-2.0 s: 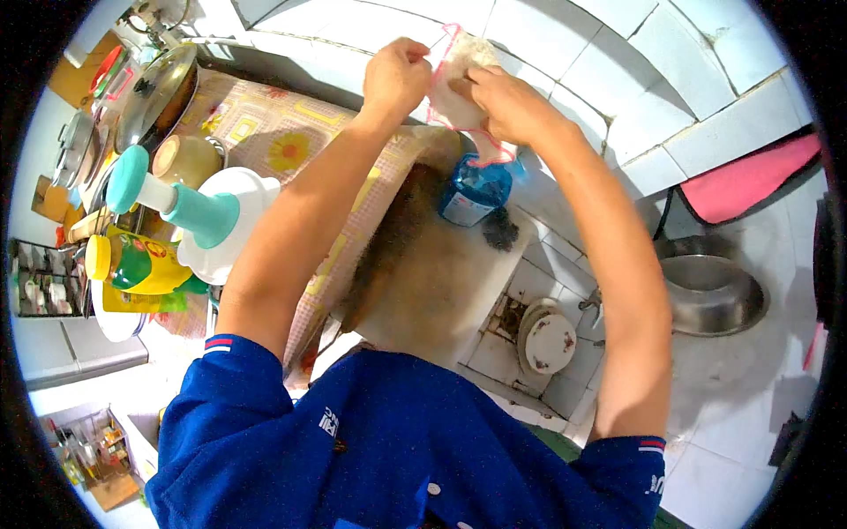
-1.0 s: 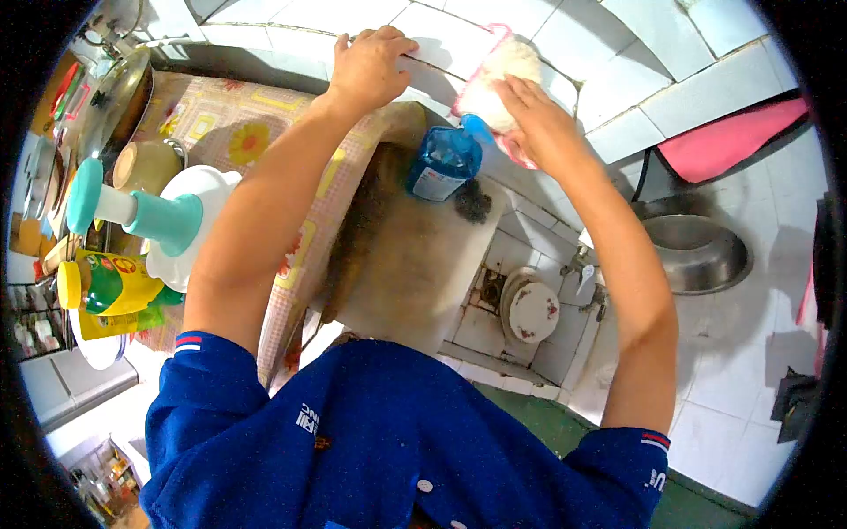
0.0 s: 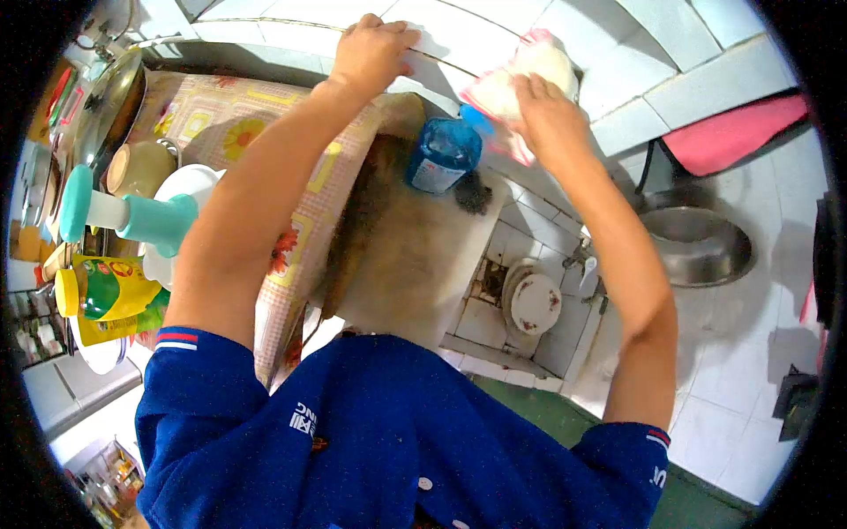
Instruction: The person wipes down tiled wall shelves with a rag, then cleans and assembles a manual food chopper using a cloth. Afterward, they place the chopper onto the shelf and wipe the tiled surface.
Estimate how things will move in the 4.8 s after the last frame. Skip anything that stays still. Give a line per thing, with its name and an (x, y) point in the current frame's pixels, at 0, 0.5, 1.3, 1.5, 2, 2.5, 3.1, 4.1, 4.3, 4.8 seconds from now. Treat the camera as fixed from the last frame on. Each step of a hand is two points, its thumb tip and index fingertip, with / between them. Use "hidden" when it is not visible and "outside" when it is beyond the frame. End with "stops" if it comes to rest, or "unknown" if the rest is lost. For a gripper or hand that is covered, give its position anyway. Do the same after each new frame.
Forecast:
white rag with pink trim: (523, 85) (509, 77) (523, 83) (532, 90) (516, 79) (534, 92) (530, 85) (569, 116) (607, 94) (640, 94)
right hand: (520, 121)/(517, 77) (511, 120)/(513, 77) (519, 119)/(524, 84) (523, 129)/(531, 90) (520, 120)/(519, 80) (526, 128)/(531, 93) (533, 125)/(533, 91) (591, 151)/(585, 131) (643, 149)/(626, 99) (661, 130)/(672, 92)

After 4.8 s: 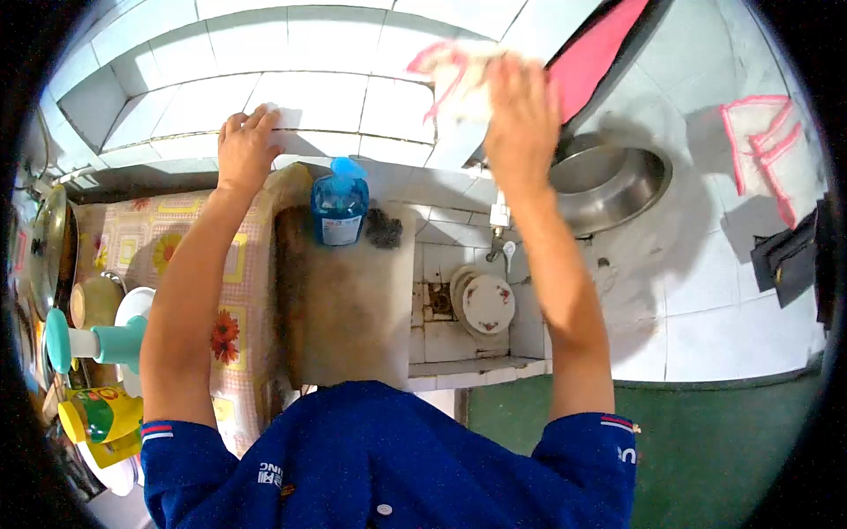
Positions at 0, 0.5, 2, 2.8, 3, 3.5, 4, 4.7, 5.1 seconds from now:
white rag with pink trim: (466, 82) (482, 79) (423, 145) (396, 109) (383, 104) (323, 120) (239, 121) (216, 116) (139, 127)
left hand: (272, 151)/(274, 114) (273, 150)/(274, 115) (277, 152)/(277, 114) (380, 107)/(378, 91) (379, 122)/(375, 98) (315, 141)/(321, 99) (227, 152)/(235, 104) (208, 153)/(219, 94) (144, 165)/(146, 111)
right hand: (501, 103)/(494, 64) (518, 104)/(505, 66) (413, 159)/(428, 143) (420, 89)/(416, 75) (410, 88)/(406, 75) (398, 85)/(388, 86) (350, 113)/(356, 109) (338, 115)/(347, 104) (330, 115)/(336, 105)

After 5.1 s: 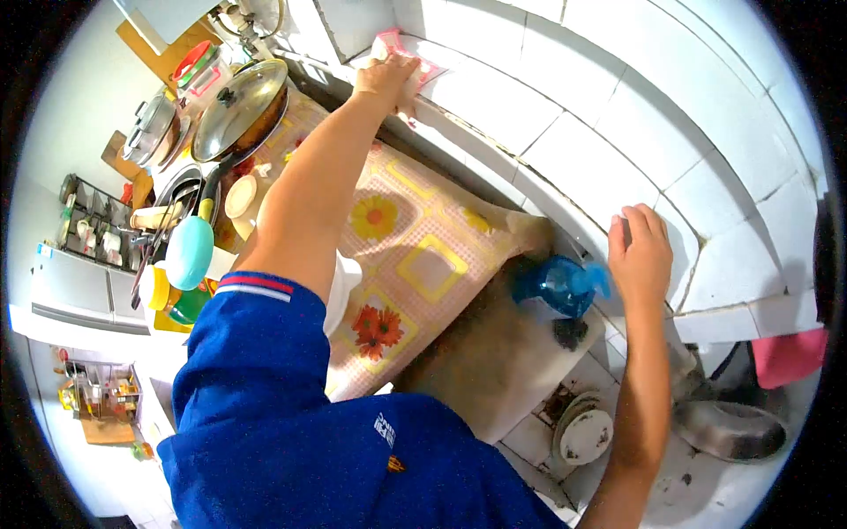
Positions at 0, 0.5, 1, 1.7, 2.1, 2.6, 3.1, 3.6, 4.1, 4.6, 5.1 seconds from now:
white rag with pink trim: (404, 69) (375, 56) (370, 48) (310, 0) outside (323, 64) (316, 65) (350, 76) (440, 106) (515, 156) (541, 197)
left hand: (391, 109)/(418, 58) (361, 78)/(384, 48) (358, 73)/(378, 49) (323, 1)/(310, 9) outside (342, 51)/(335, 67) (333, 47)/(330, 67) (367, 63)/(369, 91) (481, 143)/(453, 105) (550, 149)/(541, 162) (556, 162)/(558, 184)

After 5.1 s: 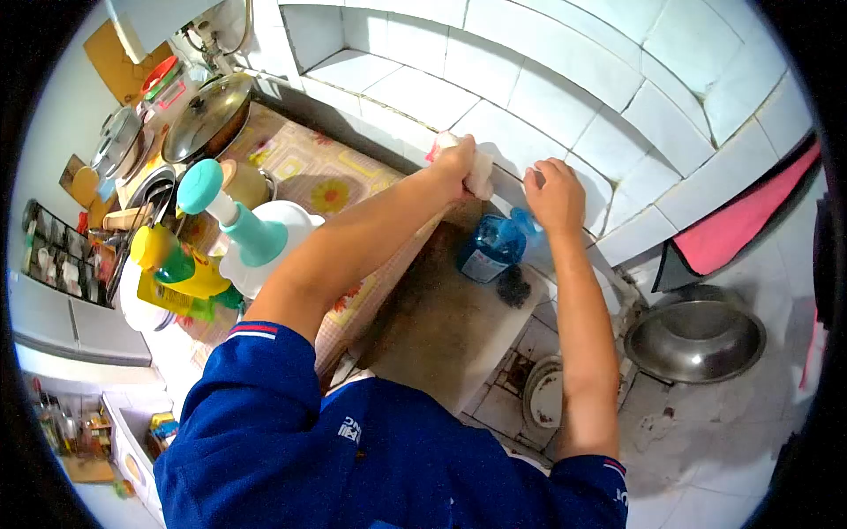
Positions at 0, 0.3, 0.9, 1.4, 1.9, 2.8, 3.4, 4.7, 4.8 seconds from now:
white rag with pink trim: (466, 164) (473, 149) (576, 193) (555, 189) (553, 181) (548, 153) (544, 134) (559, 84) (543, 88)
left hand: (475, 134)/(480, 154) (473, 116)/(486, 134) (469, 150)/(457, 122) (456, 151)/(451, 136) (456, 151)/(449, 137) (455, 149)/(451, 137) (454, 151)/(448, 137) (461, 154)/(453, 134) (476, 136)/(463, 133)
right hand: (531, 171)/(539, 167) (532, 171)/(540, 167) (573, 219)/(573, 192) (561, 217)/(553, 193) (556, 211)/(546, 188) (601, 212)/(606, 209) (531, 142)/(538, 128) (545, 130)/(530, 103) (526, 130)/(521, 104)

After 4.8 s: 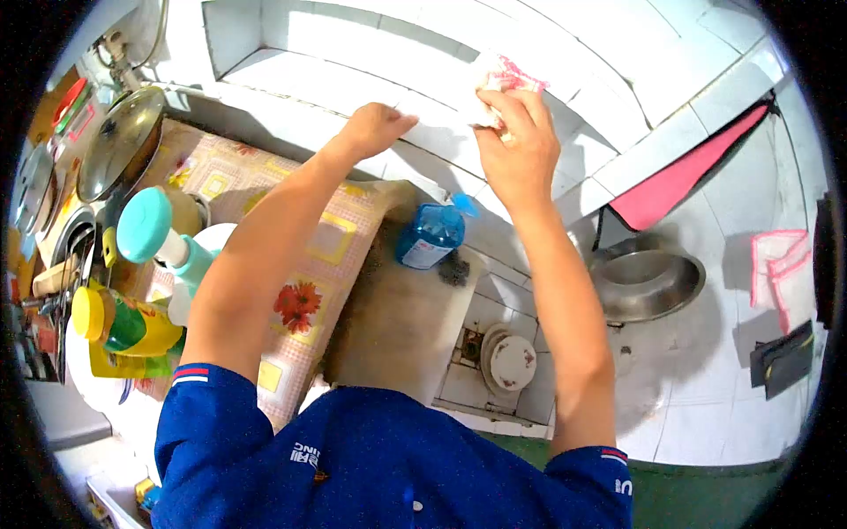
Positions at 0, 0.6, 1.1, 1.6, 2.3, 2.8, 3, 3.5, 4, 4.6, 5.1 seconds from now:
white rag with pink trim: (503, 85) (418, 42) (563, 113) (581, 118) (465, 42) (563, 100) (448, 32) (505, 71) (526, 84) (410, 17) (369, 6)
left hand: (415, 128)/(398, 126) (377, 20)/(408, 19) (524, 84)/(567, 93) (547, 97)/(589, 112) (432, 32)/(459, 18) (528, 79)/(567, 75) (411, 29)/(436, 16) (474, 60)/(498, 50) (488, 71)/(516, 61) (381, 10)/outside (342, 2)/outside
right hand: (485, 123)/(483, 99) (498, 43)/(532, 47) (499, 42)/(531, 48) (508, 33)/(537, 46) (464, 157)/(482, 149) (456, 181)/(456, 150) (466, 179)/(461, 154) (466, 187)/(461, 161) (460, 182)/(456, 155) (467, 181)/(464, 155) (468, 181)/(464, 152)

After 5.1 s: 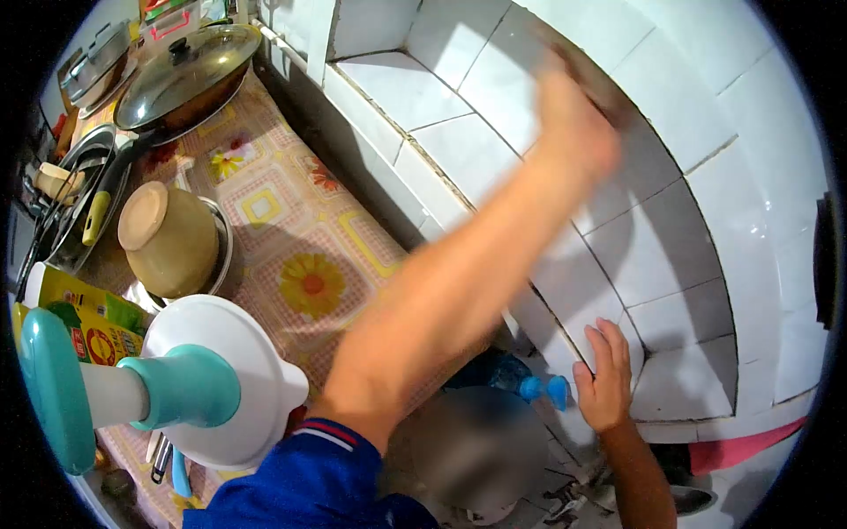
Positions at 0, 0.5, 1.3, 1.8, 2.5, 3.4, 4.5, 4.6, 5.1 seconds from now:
white rag with pink trim: (589, 77) (517, 32) outside outside (495, 19) (563, 71) (641, 169) (592, 113) hidden
left hand: (558, 48)/(587, 36) outside outside outside outside (567, 28)/(587, 22) (642, 126)/(659, 114) (594, 62)/(614, 53) outside

